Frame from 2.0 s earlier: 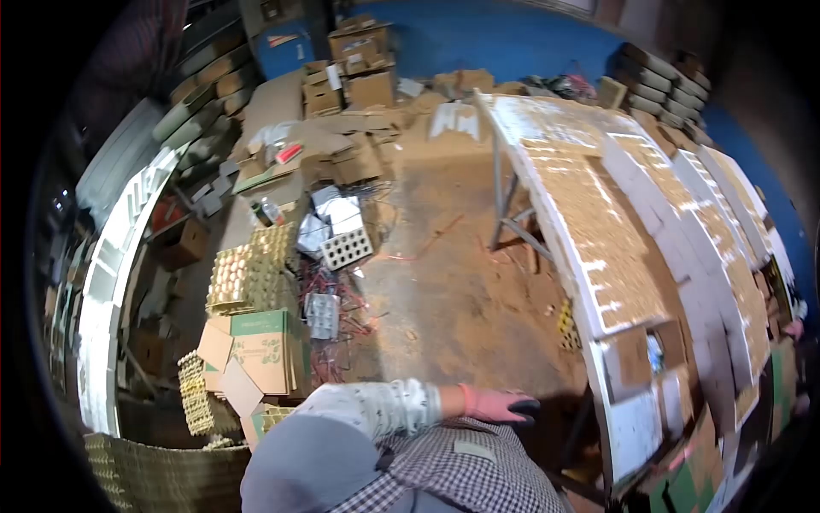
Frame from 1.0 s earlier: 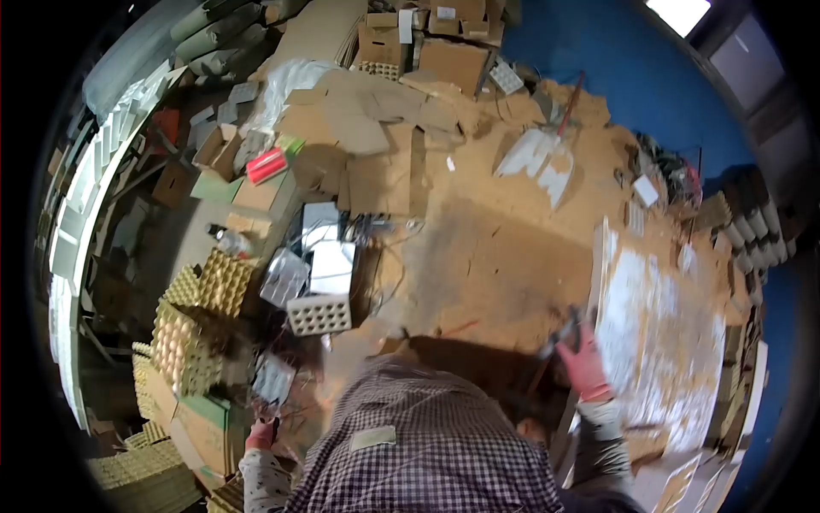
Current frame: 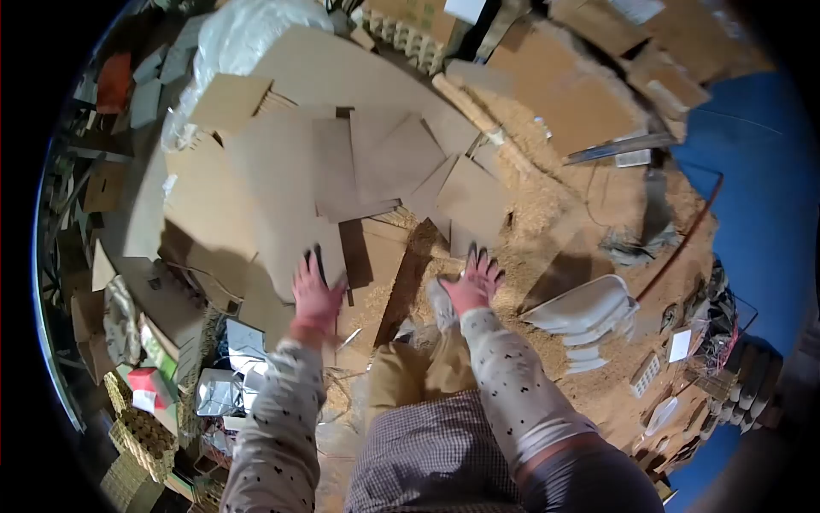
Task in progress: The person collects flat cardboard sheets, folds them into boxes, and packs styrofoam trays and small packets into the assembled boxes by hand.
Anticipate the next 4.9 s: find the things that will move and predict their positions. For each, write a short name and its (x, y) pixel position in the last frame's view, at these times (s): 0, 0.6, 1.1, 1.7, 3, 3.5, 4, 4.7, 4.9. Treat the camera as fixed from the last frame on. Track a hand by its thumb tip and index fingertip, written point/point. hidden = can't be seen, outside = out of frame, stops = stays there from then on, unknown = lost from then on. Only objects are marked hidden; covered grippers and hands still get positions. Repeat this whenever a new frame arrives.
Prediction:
stack of brown cardboard sheets: (468, 205) (450, 147) (482, 160) hidden hidden hidden hidden hidden outside
stack of brown cardboard sheets: hidden hidden hidden (277, 403) outside outside outside outside outside
left hand: (345, 276)/(310, 247) (430, 170)/(421, 160) (294, 232)/(264, 238) outside unknown
right hand: (441, 281)/(476, 244) (451, 194)/(474, 180) (453, 174)/(477, 162) (209, 489)/(207, 458) unknown

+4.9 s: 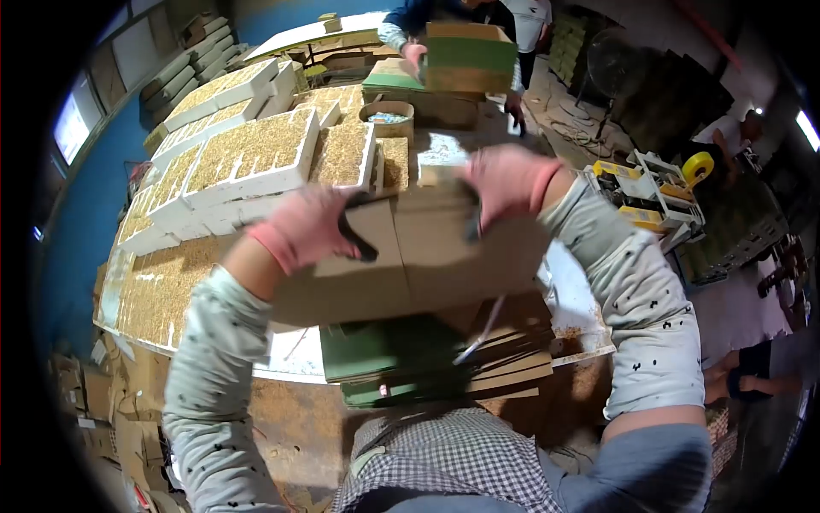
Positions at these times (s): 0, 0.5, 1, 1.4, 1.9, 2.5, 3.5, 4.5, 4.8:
stack of brown cardboard sheets: (461, 250) (508, 204) (477, 170) stops
stack of brown cardboard sheets: (333, 269) (287, 230) (439, 168) stops
red plastic strap: (320, 284) (320, 284) (320, 284) (328, 255) (309, 224) outside outside hidden hidden
brown cardboard sheet: (424, 259) (424, 259) (416, 255) (514, 233) stops
green and brown cardboard box: (410, 340) (410, 340) (410, 340) (410, 340) (410, 340) (410, 340) (410, 340) (389, 281) (366, 326)
left hand: (350, 255)/(353, 197) (290, 258)/(250, 205) (378, 334)/(366, 291) (314, 322)/(307, 297) (271, 228)/(273, 210) (380, 254)/(369, 228) (461, 247)/(451, 225) (360, 262)/(347, 219) (345, 287)/(330, 242)
right hand: (485, 232)/(459, 177) (573, 226)/(585, 172) (474, 315)/(451, 274) (543, 238)/(564, 209) (610, 270)/(604, 262) outside (547, 312)/(556, 306) (472, 327)/(496, 313) (497, 315)/(519, 288)

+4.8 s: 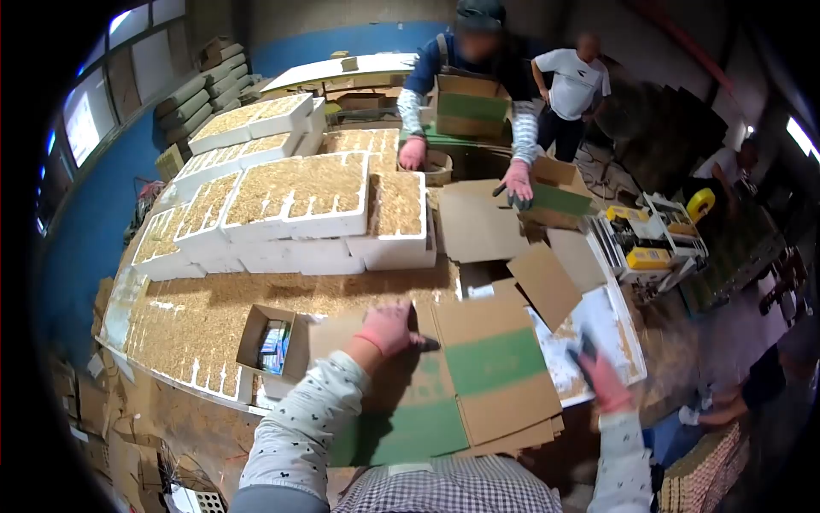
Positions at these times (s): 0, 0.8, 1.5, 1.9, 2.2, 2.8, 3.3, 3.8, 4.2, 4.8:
brown cardboard sheet: (545, 282) (545, 282) (545, 282) (545, 282) (545, 282) (545, 282) (545, 282) (545, 282) (547, 269) (552, 248)
green and brown cardboard box: (436, 372) (430, 380) (456, 376) (415, 323) (396, 332) (374, 364) (373, 351) (400, 376) (396, 348) (406, 352)
styrofoam tray filled with husks: (395, 212) (395, 212) (395, 212) (395, 212) (395, 212) (397, 204) (440, 208) (377, 264) (401, 344) (401, 344)
left hand: (423, 336)/(406, 292) (313, 353)/(284, 291) (420, 280)/(399, 263) (268, 321)/(273, 277) (291, 349)/(295, 301) (286, 384)/(271, 346) (289, 372)/(276, 330) (312, 311)/(323, 293) (313, 326)/(314, 298) (275, 350)/(269, 334)
right hand: (574, 353)/(584, 330) (457, 242)/(459, 199) (510, 326)/(500, 305) (502, 354)/(485, 330) (462, 246)/(470, 236) (410, 226)/(433, 231) (485, 202)/(478, 204) (482, 217)/(459, 219) (446, 293)/(438, 271) (562, 287)/(572, 271)

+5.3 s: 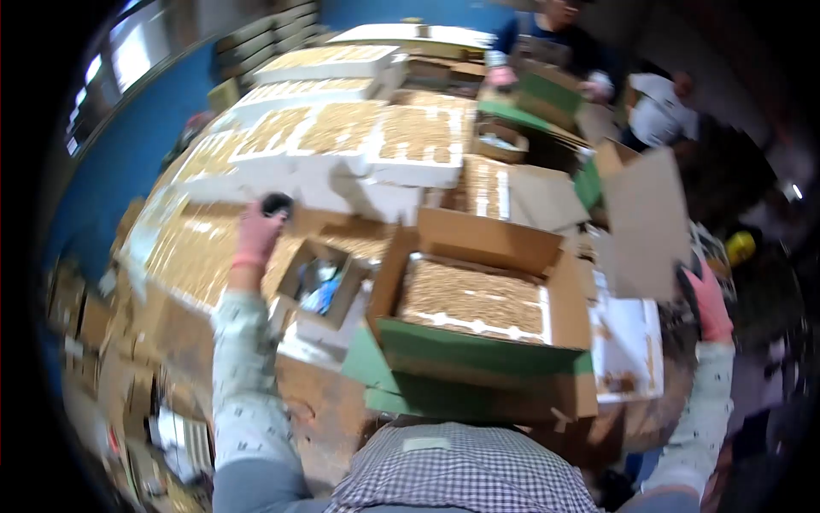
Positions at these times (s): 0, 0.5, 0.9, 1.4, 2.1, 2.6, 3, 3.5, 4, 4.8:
brown cardboard sheet: (644, 224) (497, 308) (474, 304) hidden hidden hidden hidden hidden hidden hidden
green and brown cardboard box: (480, 308) (480, 308) (487, 295) (639, 354) (642, 318) (643, 298) stops
green and brown cardboard box: (448, 391) (448, 391) (448, 391) (595, 342) (669, 260) (620, 295) (585, 309) (532, 274) (457, 314) (470, 333)
styrofoam tray filled with husks: (477, 189) (477, 189) (477, 189) (477, 189) (477, 189) (477, 189) (477, 189) (477, 189) (472, 190) (498, 197)
left hand: (293, 219)/(291, 207) (451, 322)/(474, 300) (454, 326)/(451, 275) (521, 292)/(529, 268) (560, 292)/(582, 235) (488, 241)/(490, 210) (529, 215)/(526, 184) (337, 271)/(364, 238) (371, 308)/(366, 269) (412, 248)/(421, 230)
right hand: (681, 268)/(682, 250) (554, 333)/(547, 312) (546, 312)/(564, 299) (672, 399)/(660, 383) (637, 282)/(638, 235) (635, 302)/(616, 236) (599, 233)/(605, 203) (575, 336)/(562, 307) (496, 204)/(511, 217) (597, 204)/(578, 196)

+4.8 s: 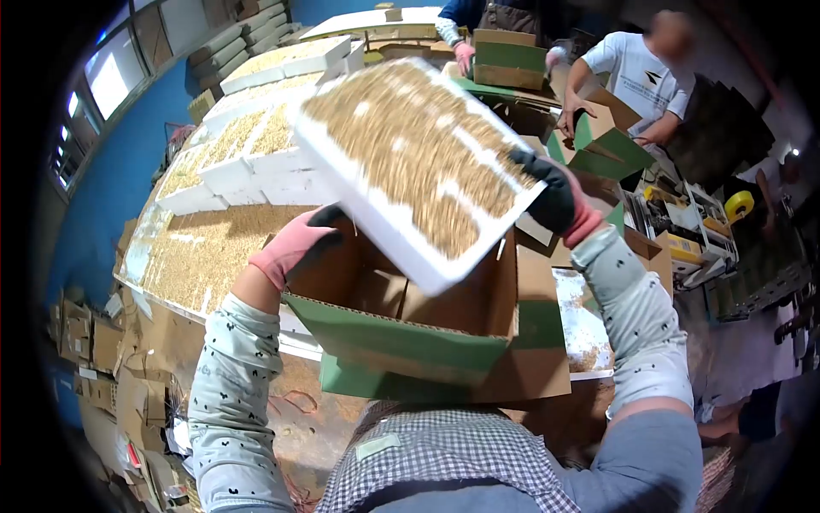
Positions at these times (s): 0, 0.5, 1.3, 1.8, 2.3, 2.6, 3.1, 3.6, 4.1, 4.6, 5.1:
green and brown cardboard box: (404, 314) (397, 294) (414, 294) (414, 294) (414, 294) (415, 297) (634, 319) (662, 260) stops
green and brown cardboard box: (525, 340) (525, 340) (525, 340) (525, 340) (525, 340) (525, 340) (525, 340) (525, 340) (495, 311) (476, 301) (497, 350)
styrofoam tray filled with husks: (416, 169) (413, 299) (413, 299) (413, 299) hidden hidden hidden hidden hidden hidden hidden
brown cardboard sheet: hidden hidden (564, 140) (561, 117) (663, 256) stops
small packet: hidden hidden (286, 274) (352, 208) hidden hidden hidden hidden hidden hidden hidden
left hand: (332, 234)/(344, 215) (313, 249)/(319, 220) (277, 283)/(272, 276) (301, 249)/(295, 218) (272, 296)/(274, 220) (361, 327)/(355, 264) (612, 230)/(611, 227) (613, 208)/(613, 221) (442, 252)/(433, 244) (454, 304)/(461, 221) (301, 252)/(302, 215)
right hand: (526, 160)/(505, 154) (476, 224)/(478, 202) (582, 162)/(589, 149) (574, 205)/(573, 162) (510, 306)/(522, 283) (485, 301)/(515, 280) (656, 369)/(649, 359) (661, 297)/(669, 308) (693, 328)/(709, 310) (568, 425)/(659, 317) (467, 217)/(489, 196)

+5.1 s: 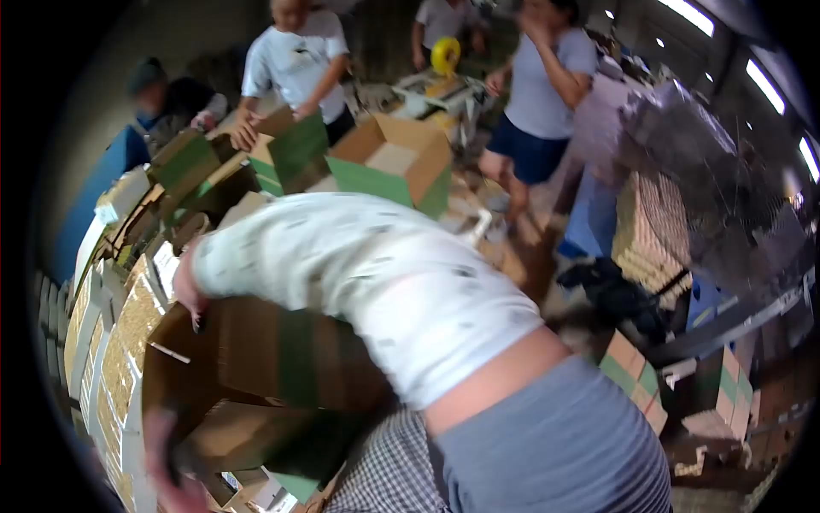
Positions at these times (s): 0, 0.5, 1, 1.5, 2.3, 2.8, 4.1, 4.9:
green and brown cardboard box: (263, 378) (247, 347) (261, 326) (255, 372) (287, 417) (291, 419) (272, 421) (269, 385)
styrofoam tray filled with husks: (211, 312) (211, 312) (211, 312) (211, 312) (234, 324) (226, 301) (274, 405) (274, 405)
brown cardboard sheet: hidden hidden hidden hidden (214, 234) (214, 234) (271, 215) (216, 206)
left hand: (166, 440)/(148, 421) (153, 391)/(129, 365) (251, 315)/(242, 312) (165, 417)/(132, 390) (246, 493)/(209, 466) (253, 497)/(217, 478) (221, 479)/(202, 467) (224, 473)/(219, 476)
right hand: (194, 325)/(197, 296) (236, 272)/(230, 256) (203, 199)/(194, 189) (245, 266)/(254, 273) (262, 302)/(283, 307) (242, 284)/(240, 279) (252, 275)/(257, 247) (260, 179)/(246, 145)

